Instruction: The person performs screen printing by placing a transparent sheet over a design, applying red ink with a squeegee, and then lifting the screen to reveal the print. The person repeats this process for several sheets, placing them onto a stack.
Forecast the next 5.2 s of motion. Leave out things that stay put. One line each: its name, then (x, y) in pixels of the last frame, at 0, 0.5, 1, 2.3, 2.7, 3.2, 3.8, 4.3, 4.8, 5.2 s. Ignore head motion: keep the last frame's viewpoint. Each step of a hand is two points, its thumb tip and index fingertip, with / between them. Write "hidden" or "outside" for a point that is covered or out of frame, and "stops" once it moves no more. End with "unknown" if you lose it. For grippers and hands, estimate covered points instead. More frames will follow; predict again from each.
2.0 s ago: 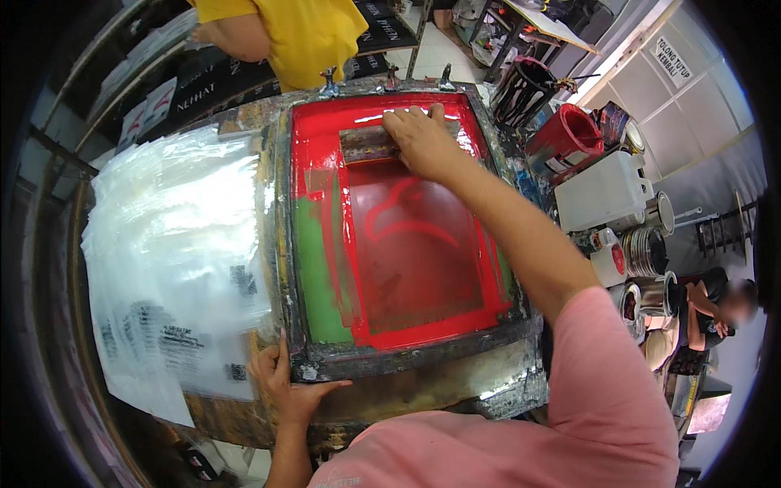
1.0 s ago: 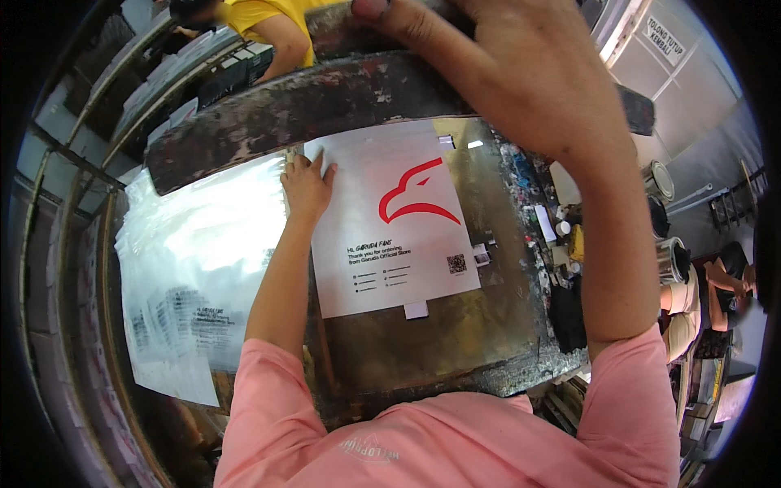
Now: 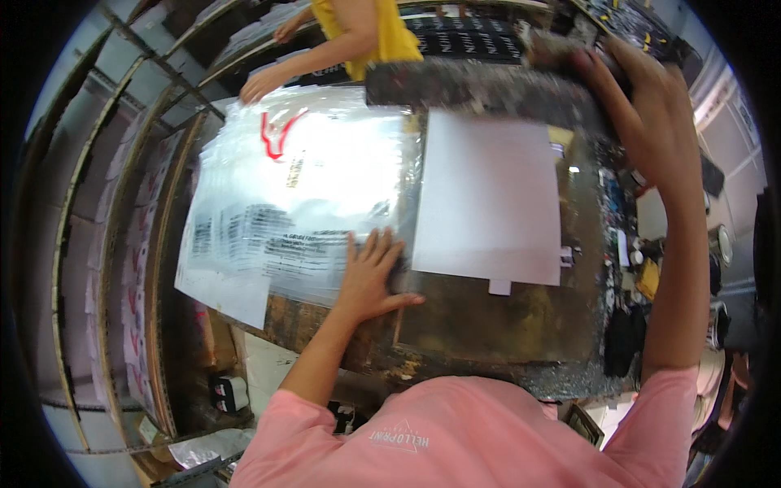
wooden squeegee: (592, 59) (531, 33) hidden (523, 137) (592, 169) (568, 17) (597, 93) (575, 66) (552, 192) (533, 249)
screen printing frame with red ink: (512, 93) (550, 102) (549, 86) (513, 199) (550, 158) (549, 51) (512, 120) (561, 110) (551, 99) (516, 191)
clear printed plastic sheet: (336, 226) (517, 204) (516, 197) hidden (531, 233) (506, 188) (319, 175) (319, 175) hidden hidden
clear printed plastic sheet: hidden hidden hidden hidden hidden hidden (320, 237) (491, 202) (500, 206) hidden
left hand: (419, 296)/(396, 239) (539, 316)/(534, 244) (535, 320)/(535, 262) (431, 316)/(391, 256) (408, 202)/(357, 162) (445, 130)/(440, 131) (343, 275)/(312, 239) (533, 322)/(525, 252) (534, 321)/(538, 254) (438, 299)/(403, 245)
right hand: (569, 59)/(598, 41) (580, 60)/(615, 91) (570, 57)/(602, 69) (525, 140)/(520, 129) (566, 174)/(597, 158) (582, 26)/(611, 45) (586, 75)/(608, 74) (574, 69)/(610, 92) (577, 73)/(597, 61) (536, 256)/(537, 228)

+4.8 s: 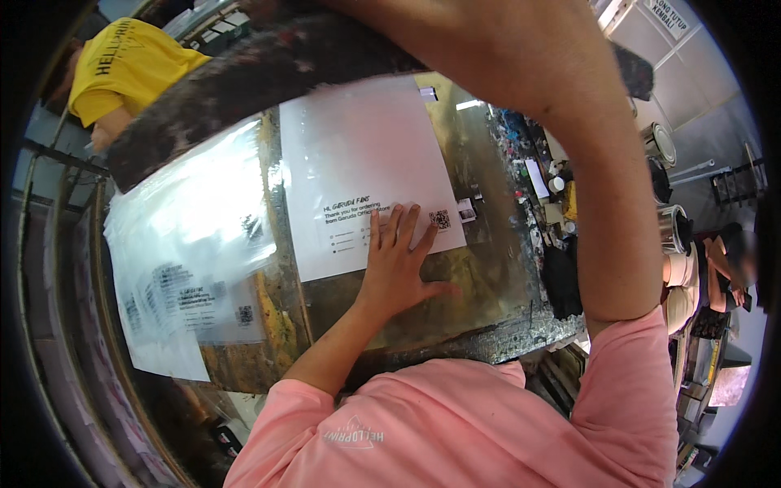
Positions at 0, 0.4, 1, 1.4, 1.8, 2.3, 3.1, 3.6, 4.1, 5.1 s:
wooden squeegee: (402, 158) (419, 218) (374, 89) (416, 203) outside outside outside (398, 93) (413, 166) (379, 74)
screen printing frame with red ink: (330, 55) (386, 159) (391, 169) (388, 154) (359, 30) (277, 82) (330, 82) (311, 30) (364, 122) (388, 160)
clear printed plastic sheet: (369, 183) hidden hidden hidden (373, 180) (309, 220) (171, 262) (171, 262) (171, 262) hidden
clear printed plastic sheet: hidden hidden hidden hidden hidden hidden (340, 177) (368, 176) (349, 298) (349, 298)
left hand: (453, 291)/(431, 219) (341, 300)/(287, 259) (348, 324)/(285, 278) (332, 306)/(273, 268) (301, 130)/(290, 125) (209, 211)/(211, 211) (445, 269)/(407, 200) (469, 283)/(442, 219) (306, 273)/(244, 214) (355, 320)/(288, 272)
right hand: (342, 3)/outside (426, 224)/(414, 196) (381, 91)/(367, 72) (409, 203)/(412, 181) outside outside (341, 13)/outside (346, 11)/outside (396, 180)/(414, 126) (385, 79)/(372, 62)

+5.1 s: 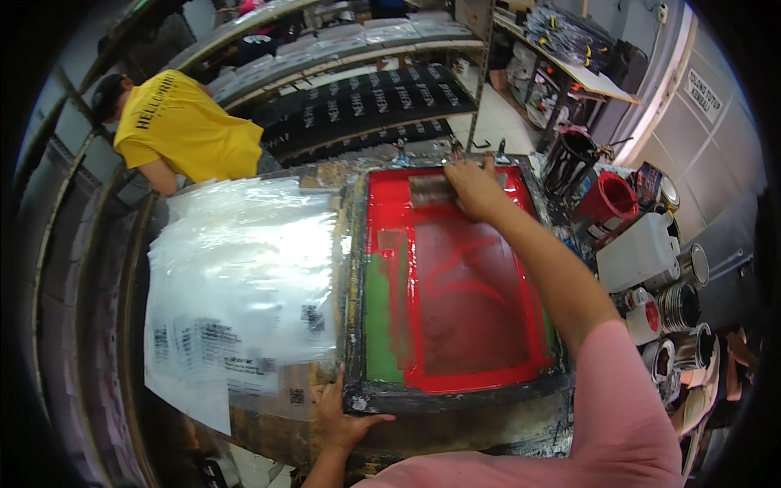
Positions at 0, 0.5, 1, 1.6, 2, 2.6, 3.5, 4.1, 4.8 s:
wooden squeegee: (456, 189) (507, 342) (526, 179) (517, 162) (526, 174) (530, 179) (478, 352) (458, 181) (525, 247)
screen printing frame with red ink: (454, 281) (467, 273) (433, 247) (420, 222) (436, 231) (509, 257) (458, 292) (454, 281) (466, 266)
clear printed plastic sheet: (429, 431) (429, 431) (431, 313) (263, 284) (241, 267) (241, 267) hidden hidden hidden
clear printed plastic sheet: hidden hidden hidden (269, 368) (343, 294) (435, 311) hidden hidden (427, 289)
left hand: (396, 420)/(340, 366) (376, 385)/(312, 332) (393, 226)/(387, 211) (214, 305)/(202, 303) (425, 398)/(392, 339) (489, 407)/(474, 347) (391, 408)/(346, 361) (396, 425)/(337, 368) (361, 256)/(353, 245)
right hand: (461, 195)/(452, 176) (480, 361)/(513, 331) (492, 148)/(546, 124) (526, 201)/(569, 150) (504, 209)/(547, 152) (476, 253)/(552, 189) (479, 361)/(477, 337) (464, 192)/(452, 167) (495, 246)/(541, 218)

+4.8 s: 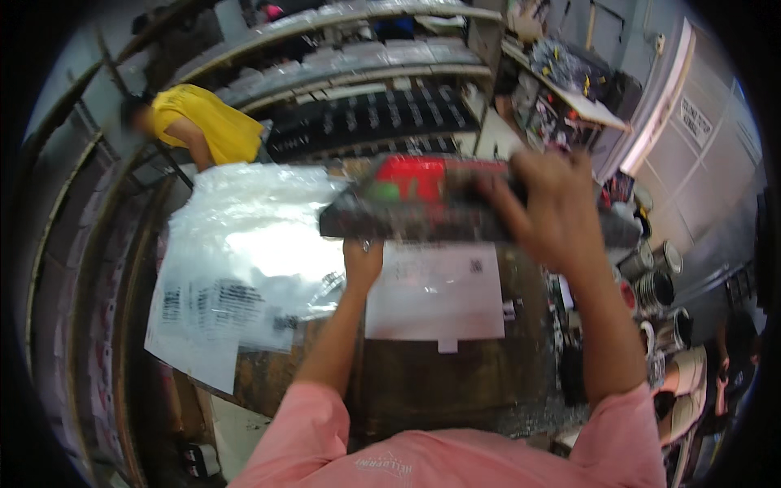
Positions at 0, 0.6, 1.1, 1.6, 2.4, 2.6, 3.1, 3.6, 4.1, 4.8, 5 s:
wooden squeegee: (506, 189) (496, 121) (495, 150) (490, 128) (481, 142) (497, 147) (485, 282) (465, 268) (464, 197) (508, 213) (510, 177)
screen printing frame with red ink: (470, 201) (472, 166) (433, 183) (429, 168) (491, 185) (486, 188) (468, 246) (455, 264) (453, 260) (478, 228) (473, 205)
clear printed plastic sheet: (433, 259) (454, 272) (320, 255) (257, 245) hidden hidden hidden hidden hidden hidden hidden
clear printed plastic sheet: hidden hidden hidden (295, 284) (440, 278) (439, 280) (447, 338) stops
left hand: (380, 230)/(373, 222) (415, 208)/(408, 201) (259, 265)/(263, 270) (355, 369)/(330, 316) (485, 379)/(471, 323) (480, 380)/(469, 330) (393, 337)/(350, 286) (394, 382)/(354, 328) (395, 379)/(349, 329) (428, 355)/(403, 298) (440, 352)/(409, 293)
right hand: (487, 185)/(516, 174) (482, 122)/(516, 120) (493, 146)/(521, 130) (484, 111)/(521, 128) (481, 147)/(523, 160) (483, 143)/(523, 148) (478, 297)/(492, 269) (474, 269)/(465, 261) (466, 196)/(459, 183) (489, 213)/(523, 203) (488, 169)/(524, 163)

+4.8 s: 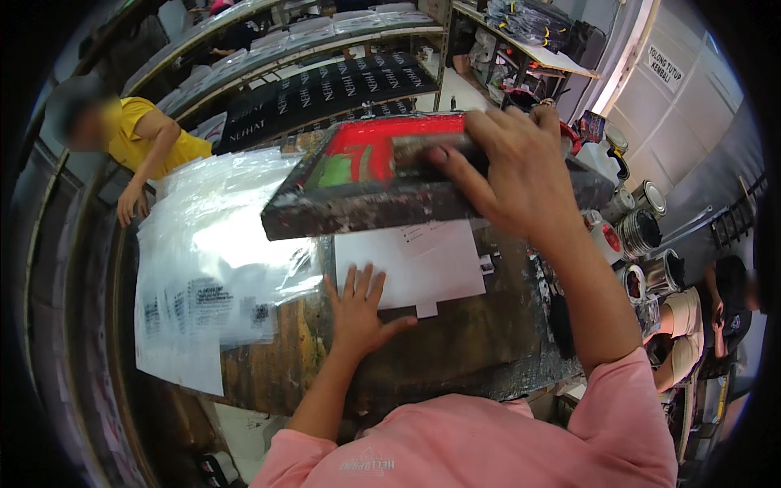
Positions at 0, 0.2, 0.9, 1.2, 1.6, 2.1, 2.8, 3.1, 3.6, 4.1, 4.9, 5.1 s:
wooden squeegee: (464, 156) (460, 116) (451, 93) (457, 103) (450, 87) (447, 95) (416, 73) (437, 137) (461, 229) (446, 266) (436, 207) (456, 249)
screen printing frame with red ink: (433, 177) (422, 152) (419, 143) (412, 145) (374, 140) (371, 140) (422, 127) (427, 122) (427, 188) (427, 224) (427, 219) (427, 206)
clear printed plastic sheet: (409, 234) (409, 234) (404, 235) (402, 247) (280, 259) (214, 255) hidden hidden hidden hidden hidden hidden
clear printed plastic sheet: hidden hidden hidden hidden hidden (258, 256) (409, 237) (410, 239) (419, 299) hidden hidden hidden
left hand: (409, 322)/(373, 266) (420, 318)/(379, 260) (350, 248)/(336, 230) (331, 191)/(323, 177) (213, 263)/(212, 265) (308, 312)/(278, 270) (479, 333)/(460, 270) (476, 336)/(463, 276) (364, 310)/(303, 247) (379, 349)/(335, 311) (381, 345)/(323, 305) (365, 321)/(302, 279)
right hand: (441, 159)/(481, 144) (432, 109)/(476, 101) (431, 92)/(480, 90) (436, 98)/(469, 64) (426, 65)/(462, 53) (414, 79)/(470, 80) (435, 95)/(482, 95) (435, 88)/(481, 87) (447, 246)/(465, 220) (457, 268)/(445, 257) (445, 205)/(436, 196) (449, 264)/(466, 240)

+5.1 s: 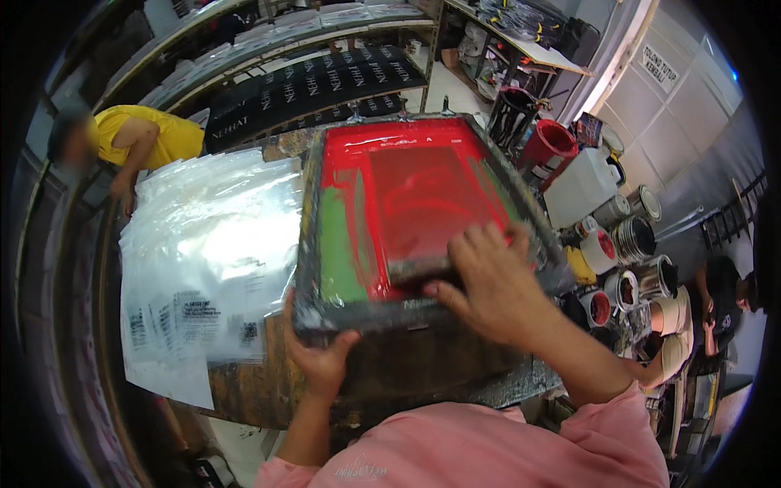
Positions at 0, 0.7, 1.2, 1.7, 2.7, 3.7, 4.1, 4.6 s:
wooden squeegee: (449, 265) (422, 32) (450, 106) (432, 91) (441, 280) (426, 192) (466, 155) (455, 36)
screen printing frame with red ink: (417, 217) (346, 95) (370, 157) (416, 152) (419, 225) (410, 217) (414, 177) (348, 108)
clear printed plastic sheet: hidden (380, 219) (218, 269) (258, 265) (258, 265) hidden hidden hidden
clear printed plastic sheet: hidden hidden hidden (399, 250) hidden hidden (394, 268) (372, 228)
left hand: (354, 338)/(286, 292) (311, 189)/(310, 190) (221, 291)/(179, 277) (475, 335)/(449, 278) (367, 346)/(317, 302) (376, 355)/(313, 312) (293, 231)/(260, 210) (293, 202)/(295, 201)
right hand: (442, 281)/(459, 255) (412, 40)/(455, 54) (434, 99)/(475, 78) (409, 83)/(474, 101) (448, 290)/(442, 267) (432, 196)/(423, 185) (443, 171)/(485, 141) (450, 39)/(461, 39)

